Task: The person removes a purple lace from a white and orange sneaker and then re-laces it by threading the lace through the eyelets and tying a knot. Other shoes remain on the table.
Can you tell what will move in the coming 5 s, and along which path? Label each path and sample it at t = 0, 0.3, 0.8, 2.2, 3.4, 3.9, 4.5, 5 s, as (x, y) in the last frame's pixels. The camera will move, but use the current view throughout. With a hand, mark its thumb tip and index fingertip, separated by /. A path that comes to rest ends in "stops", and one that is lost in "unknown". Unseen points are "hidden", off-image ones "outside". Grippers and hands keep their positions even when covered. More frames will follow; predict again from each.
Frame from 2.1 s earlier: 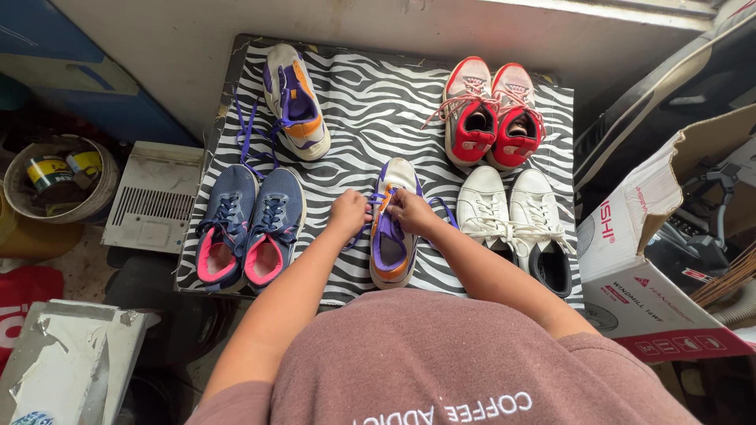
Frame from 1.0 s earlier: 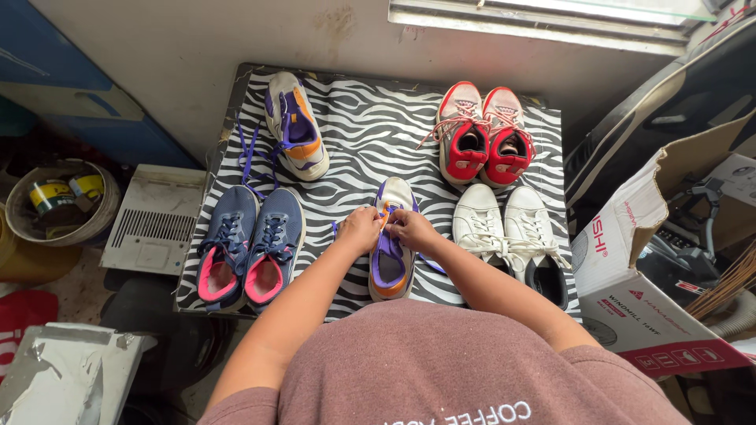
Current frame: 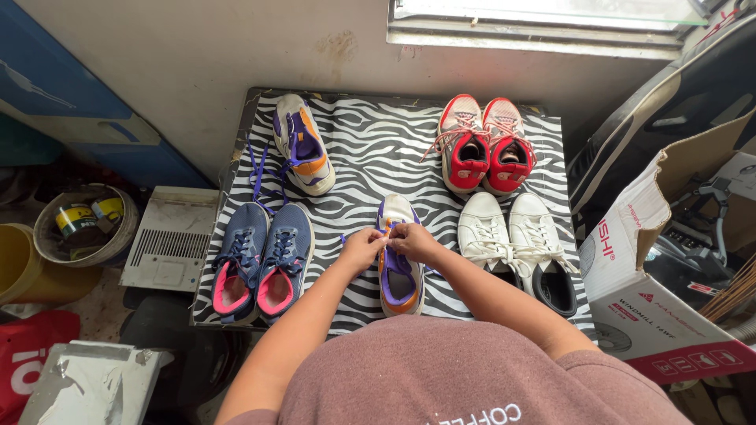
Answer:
purple shoelace: (390, 248) (379, 248) (391, 251) (392, 244) (383, 243) (366, 245) (382, 234) (375, 247)
left hand: (384, 240)/(382, 241) (370, 238)/(372, 242) (387, 239)/(384, 237) (385, 237)/(381, 234) (365, 240)/(369, 243) (339, 237)/(343, 241) (376, 246)/(371, 253) (357, 248)/(353, 251)
right hand: (388, 244)/(389, 244) (392, 243)/(393, 244) (393, 244)/(395, 245) (393, 246)/(394, 246) (399, 228)/(401, 228) (401, 225)/(402, 221) (394, 209)/(394, 211) (386, 228)/(391, 226)

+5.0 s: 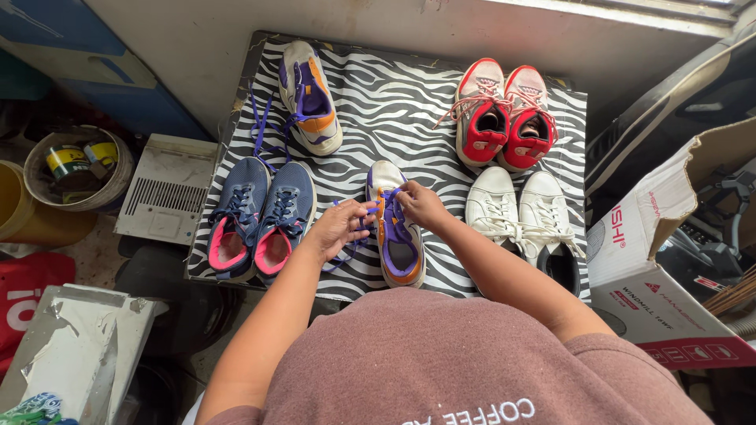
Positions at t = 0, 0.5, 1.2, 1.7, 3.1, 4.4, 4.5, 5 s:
purple shoelace: (380, 213) (377, 216) (384, 212) (383, 212) (378, 210) (371, 221) (366, 223) (364, 224)
left hand: (363, 211)/(358, 215) (373, 213)/(370, 215) (379, 217)/(374, 223) (378, 217)/(376, 222) (382, 219)/(380, 220) (375, 211)/(374, 216) (368, 201)/(369, 207) (378, 189)/(382, 199)
right hand: (394, 193)/(399, 192) (394, 213)/(400, 196) (402, 205)/(403, 199) (392, 216)/(403, 201) (387, 218)/(383, 211) (382, 226)/(384, 216) (382, 223)/(384, 212) (388, 190)/(384, 182)

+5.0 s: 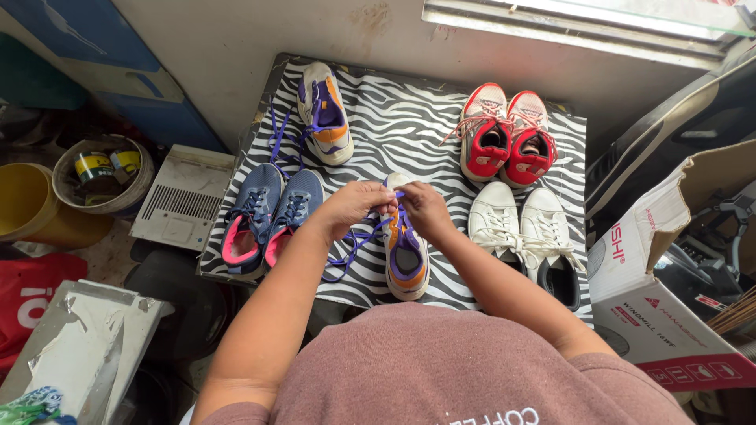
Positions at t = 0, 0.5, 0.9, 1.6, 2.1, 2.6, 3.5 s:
purple shoelace: (376, 228) (392, 216) (381, 207) (365, 194) (371, 180) (377, 204) (377, 220)
left hand: (391, 194)/(394, 204) (346, 144)/(361, 150) (377, 162)/(388, 161) (346, 162)/(351, 164) (328, 131)/(324, 139) (357, 178)/(349, 182) (372, 129)/(375, 124)
right hand: (399, 198)/(396, 190) (430, 210)/(431, 209) (391, 191)/(389, 176) (385, 190)/(378, 203) (431, 186)/(409, 178) (411, 166)/(406, 143) (415, 216)/(422, 199)

